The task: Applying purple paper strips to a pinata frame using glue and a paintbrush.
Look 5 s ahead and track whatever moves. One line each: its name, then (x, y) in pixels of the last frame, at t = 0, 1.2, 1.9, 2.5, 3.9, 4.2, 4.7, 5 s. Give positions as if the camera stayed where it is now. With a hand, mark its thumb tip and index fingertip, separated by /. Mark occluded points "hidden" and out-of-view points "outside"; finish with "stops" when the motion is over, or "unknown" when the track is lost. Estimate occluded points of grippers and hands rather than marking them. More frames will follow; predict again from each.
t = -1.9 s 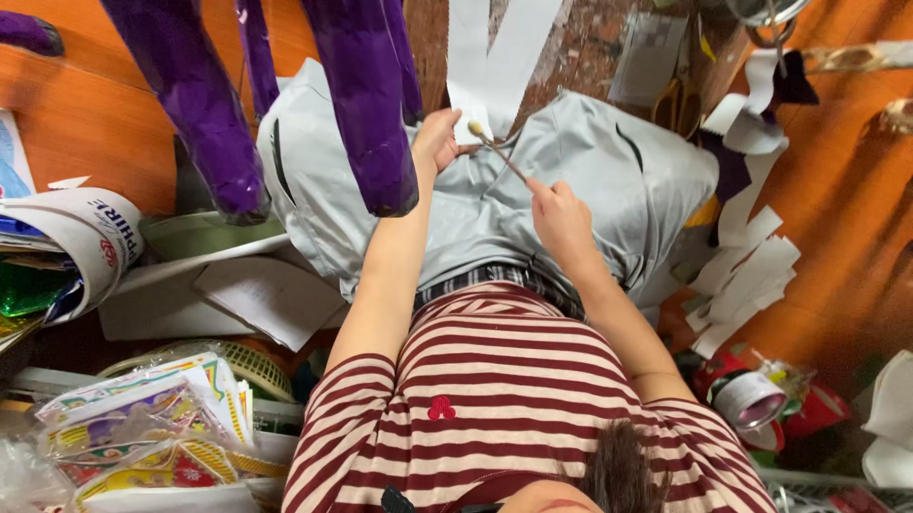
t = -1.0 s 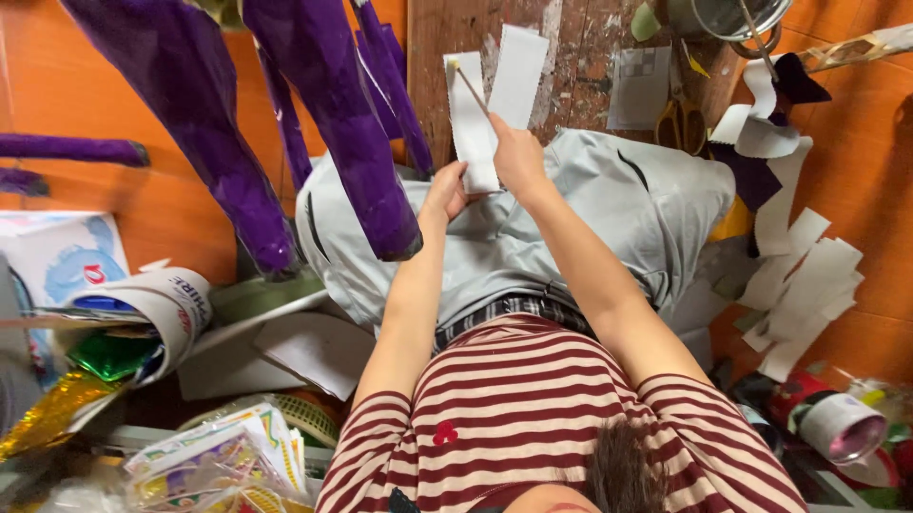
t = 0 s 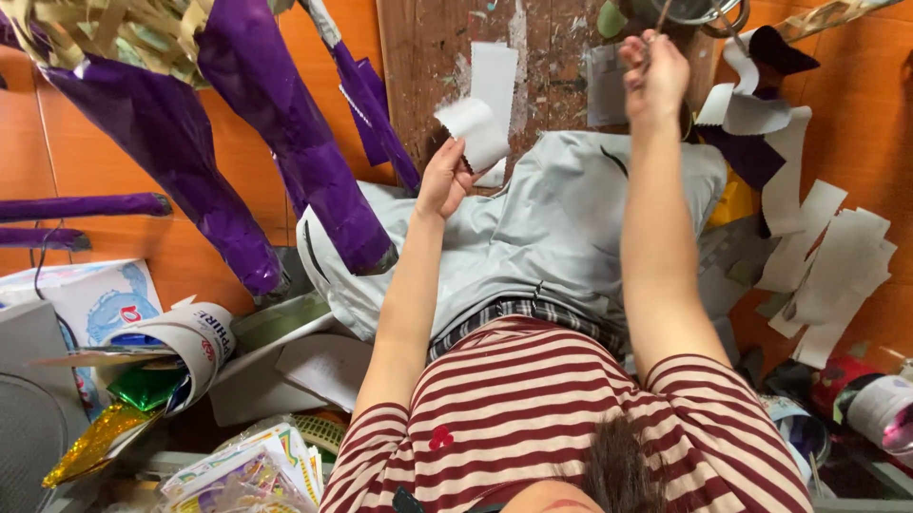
wooden glue brush: (662, 17) outside outside outside outside outside outside outside
purple paper strip with white back: (474, 128) (340, 148) (141, 2) outside (107, 8) stops
purple paper strip with white back: hidden hidden hidden hidden (469, 57) (437, 88) (439, 95) (411, 86)
left hand: (459, 142)/(476, 134) (280, 212)/(260, 206) (24, 56)/(50, 51) (21, 34)/(49, 2) (367, 204)/(383, 189) (424, 116)/(437, 125) (438, 134)/(437, 127) (436, 132)/(432, 126)
right hand: (666, 30)/(650, 29) (419, 107)/(414, 101) outside outside (467, 116)/(464, 108) (437, 143)/(437, 129) (675, 1)/outside outside

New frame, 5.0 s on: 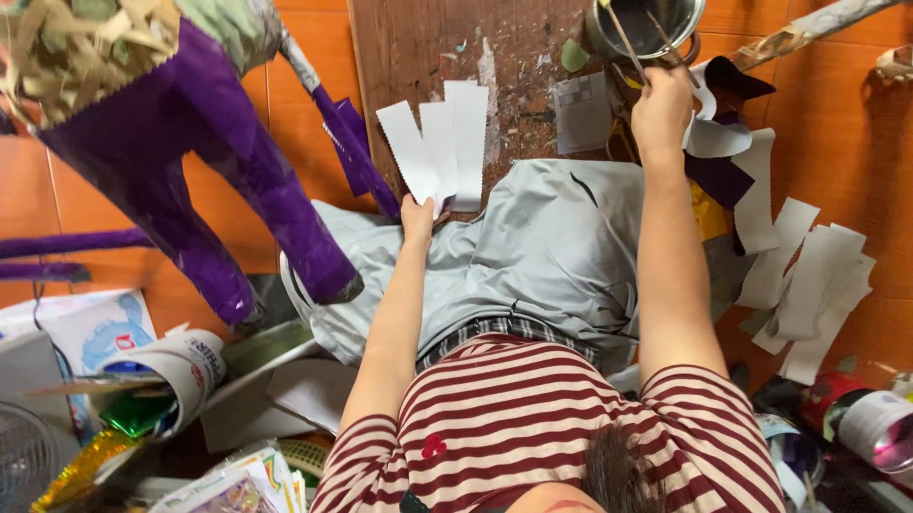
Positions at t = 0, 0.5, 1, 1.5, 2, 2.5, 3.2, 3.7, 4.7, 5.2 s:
wooden glue brush: (626, 43) (424, 160) (409, 213) (418, 253) (385, 176) (391, 152) (469, 224) (569, 66) stops
purple paper strip with white back: (408, 154) (418, 155) (416, 159) (414, 162) (410, 164) (410, 166) (399, 160) (416, 175) (239, 158) (55, 4)
left hand: (432, 195)/(428, 190) (437, 194)/(419, 191) (437, 204)/(437, 204) (420, 192)/(432, 188) (419, 201)/(430, 195) (422, 201)/(429, 205) (408, 197)/(419, 194) (405, 201)/(418, 198) (116, 245)/(101, 236) outside
right hand: (651, 85)/(645, 73) (486, 172)/(470, 160) (474, 223)/(465, 215) (483, 267)/(475, 259) (453, 191)/(441, 182) (459, 179)/(449, 164) (527, 249)/(513, 235) (552, 125)/(532, 103) (356, 122)/(341, 107) outside

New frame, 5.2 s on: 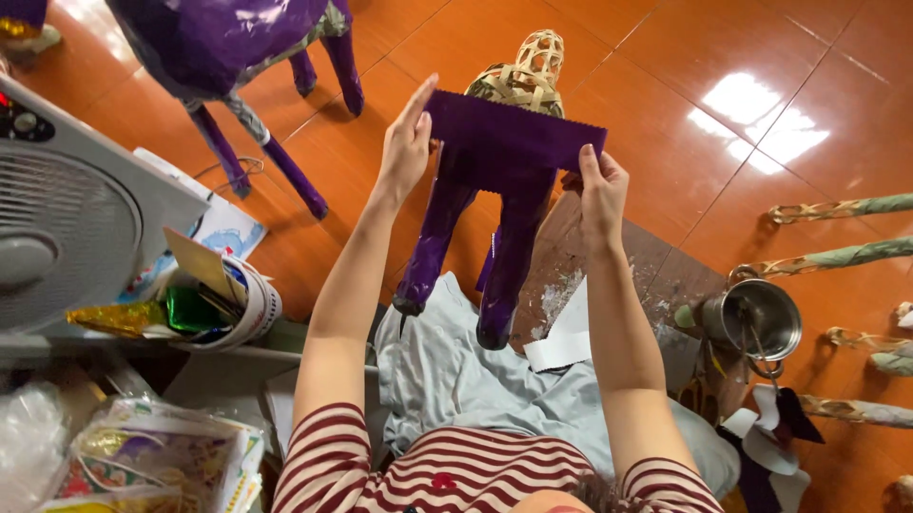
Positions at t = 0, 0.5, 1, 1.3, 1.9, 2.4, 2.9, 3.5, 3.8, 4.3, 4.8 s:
wooden glue brush: (753, 335) (753, 335) (753, 335) (753, 335) (753, 335) (753, 335) (753, 335) (809, 339) (780, 342) (592, 304) (557, 334)
purple paper strip with white back: (514, 131) (518, 147) (513, 140) (511, 140) (515, 140) (510, 153) (478, 142) stops
purple paper strip with white back: (559, 349) (559, 349) (559, 349) (559, 349) (559, 349) (559, 349) (590, 363) (578, 358) (561, 329) (537, 317) (538, 322)
left hand: (431, 112)/(435, 73) (442, 127)/(453, 97) (449, 131)/(458, 112) (447, 134)/(446, 119) (438, 133)/(470, 144) (434, 148)/(472, 164) (491, 348)/(501, 356) (540, 363)/(536, 344) (535, 350)/(537, 340) (528, 355)/(531, 346) (527, 359)/(538, 358)
right hand: (587, 147)/(570, 157) (581, 162)/(566, 169) (572, 160)/(599, 146) (587, 165)/(601, 149) (576, 169)/(592, 140) (584, 185)/(601, 159) (549, 370)/(568, 358) (745, 360)/(756, 357) (754, 384)/(754, 375) (599, 356)/(596, 340) (575, 392)/(568, 378)

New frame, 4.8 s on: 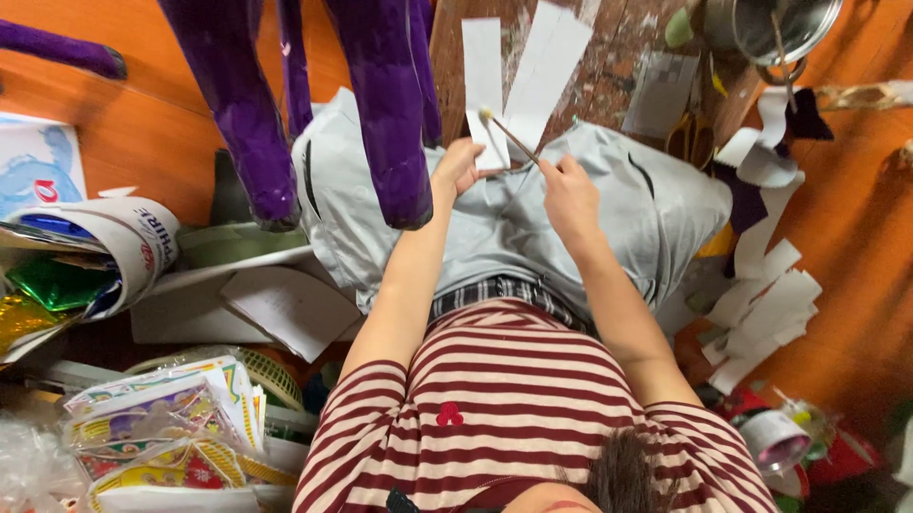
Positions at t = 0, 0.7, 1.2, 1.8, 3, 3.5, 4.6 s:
wooden glue brush: (512, 138) (534, 108) (531, 66) (781, 24) stops
purple paper strip with white back: (485, 91) (488, 94) (487, 86) (484, 67) (507, 136) (357, 31) outside
left hand: (486, 147)/(498, 138) (482, 142)/(498, 138) (482, 134)/(496, 133) (485, 105)/(497, 100) (504, 136)/(502, 121) (233, 64)/(223, 43) outside
right hand: (551, 178)/(540, 164) (559, 167)/(545, 136) (547, 117)/(530, 92) (622, 24)/outside (527, 147)/(523, 69) outside outside

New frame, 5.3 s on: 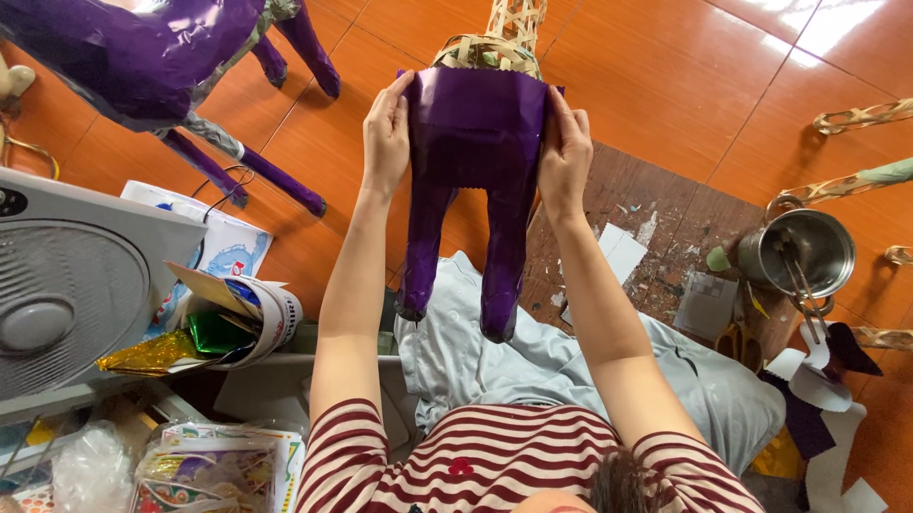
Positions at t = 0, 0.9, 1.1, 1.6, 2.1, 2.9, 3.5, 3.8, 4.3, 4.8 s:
wooden glue brush: (799, 288) (799, 288) (799, 288) (799, 288) (799, 288) (797, 282) (581, 256) (577, 295) (597, 337) (589, 245)
purple paper strip with white back: hidden hidden hidden hidden (616, 287) (596, 276) (560, 280) stops
left hand: (404, 94)/(414, 71) (408, 105)/(437, 101) (408, 99)/(410, 65) (402, 113)/(418, 112) (500, 338)/(509, 334) (562, 309)/(556, 295) (551, 317)/(549, 310) (546, 314)/(554, 318) stops
right hand: (550, 118)/(552, 86) (547, 126)/(551, 87) (550, 134)/(553, 94) (559, 154)/(583, 127) (664, 306)/(658, 291) (772, 338)/(764, 331) (599, 301)/(594, 291) (600, 349)/(594, 334) (616, 402)/(607, 381) (591, 296)/(586, 275)

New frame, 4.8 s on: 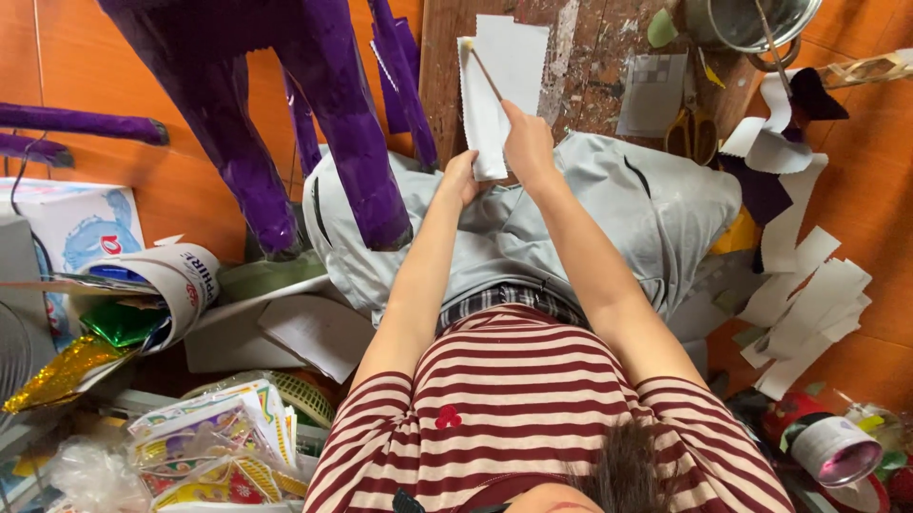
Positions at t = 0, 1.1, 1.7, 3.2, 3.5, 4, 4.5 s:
wooden glue brush: (486, 77) (735, 80) stops
purple paper strip with white back: (482, 108) (515, 104) (520, 134) outside outside outside outside
left hand: (475, 150)/(487, 151) (487, 96)/(511, 86) (458, 110)/(473, 101) outside outside outside outside
right hand: (517, 126)/(504, 99) (624, 94)/(624, 76) (554, 114)/(549, 111) outside outside outside outside

